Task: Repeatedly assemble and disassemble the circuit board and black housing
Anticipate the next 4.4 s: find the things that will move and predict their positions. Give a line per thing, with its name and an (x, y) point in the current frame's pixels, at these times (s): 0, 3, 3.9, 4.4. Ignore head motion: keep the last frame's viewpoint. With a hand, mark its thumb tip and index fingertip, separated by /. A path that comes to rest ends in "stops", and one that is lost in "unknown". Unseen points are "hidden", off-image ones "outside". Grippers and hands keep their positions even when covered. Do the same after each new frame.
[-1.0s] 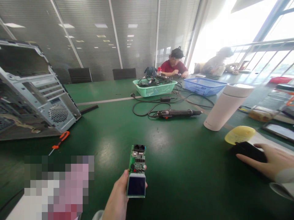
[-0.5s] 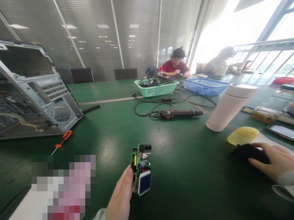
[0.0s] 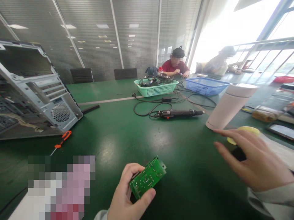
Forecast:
green circuit board with display: (147, 177) hidden (162, 175) (171, 177)
black plastic housing: (240, 154) hidden (164, 177) (177, 175)
left hand: (150, 187)/(147, 174) (146, 185)/(155, 178) (147, 183)/(144, 159) (141, 180)/(152, 172)

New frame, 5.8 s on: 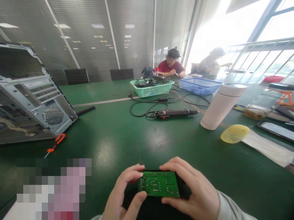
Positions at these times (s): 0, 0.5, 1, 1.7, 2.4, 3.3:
green circuit board with display: (159, 184) (159, 196) (143, 178) (135, 175) (134, 173) (145, 176)
black plastic housing: (177, 185) (157, 172) (170, 170) (175, 171) (202, 142) (233, 149)
left hand: (140, 189)/(142, 178) (147, 195)/(151, 179) (130, 181)/(136, 172) (128, 171)/(143, 173) (128, 170)/(142, 171) (132, 177)/(137, 168)
right hand: (160, 197)/(159, 172) (168, 192)/(155, 178) (167, 176)/(164, 149) (173, 152)/(165, 164) (200, 146)/(203, 139) (212, 140)/(211, 136)

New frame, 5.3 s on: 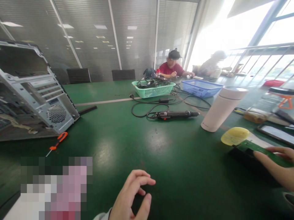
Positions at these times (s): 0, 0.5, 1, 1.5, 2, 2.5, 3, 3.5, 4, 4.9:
green circuit board with display: hidden hidden hidden (178, 165) (165, 167) (171, 171) (164, 175) (165, 184) (164, 186) (138, 173)
black plastic housing: (253, 163) (225, 165) (200, 167) (179, 168) (165, 176) (177, 173) (167, 175) (169, 184) (178, 183) (173, 169)
left hand: (145, 193)/(156, 186) (143, 194)/(156, 187) (143, 193)/(156, 185) (144, 193)/(146, 167) (143, 190)/(144, 165) (144, 189)/(149, 170) (142, 185)/(145, 171) (145, 188)/(149, 178) (145, 193)/(146, 180) (129, 172)/(144, 169)

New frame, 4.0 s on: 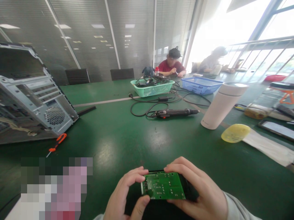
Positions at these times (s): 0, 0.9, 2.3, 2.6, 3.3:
green circuit board with display: (163, 186) (137, 173) (139, 174) (139, 174) (152, 183)
black plastic housing: (177, 183) (171, 169) (225, 148) (246, 149) (253, 159)
left hand: (144, 194)/(144, 181) (128, 173)/(143, 169) (131, 168)/(146, 171) (128, 172)/(145, 177) (154, 196)/(149, 181)
right hand: (167, 192)/(163, 174) (172, 174)/(168, 150) (222, 148)/(231, 148) (229, 144)/(244, 137) (185, 167)/(177, 151)

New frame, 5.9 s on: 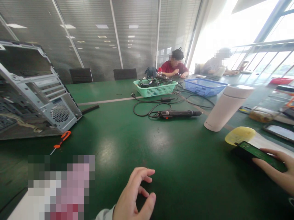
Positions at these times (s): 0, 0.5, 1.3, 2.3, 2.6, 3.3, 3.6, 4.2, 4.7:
green circuit board with display: hidden hidden (162, 180) (164, 178) (165, 180) (168, 186) (168, 188) (149, 174) (139, 169)
black plastic housing: hidden hidden (165, 182) (168, 179) (169, 182) (178, 186) (169, 176) (175, 177) (176, 171)
left hand: (148, 194)/(155, 174) (147, 194)/(155, 174) (149, 186)/(149, 164) (146, 184)/(145, 164) (149, 190)/(149, 172) (150, 194)/(150, 181) (153, 198)/(153, 175) (139, 180)/(140, 166) (132, 167)/(147, 169)

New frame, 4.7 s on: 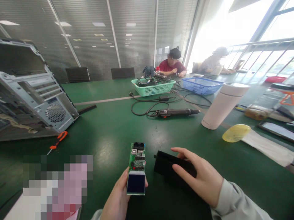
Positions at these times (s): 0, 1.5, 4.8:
green circuit board with display: (137, 169) (136, 162) (247, 150)
black plastic housing: (174, 169) hidden (241, 156)
left hand: (130, 167)/(144, 168) (129, 169)/(139, 168) (146, 194)/(154, 178)

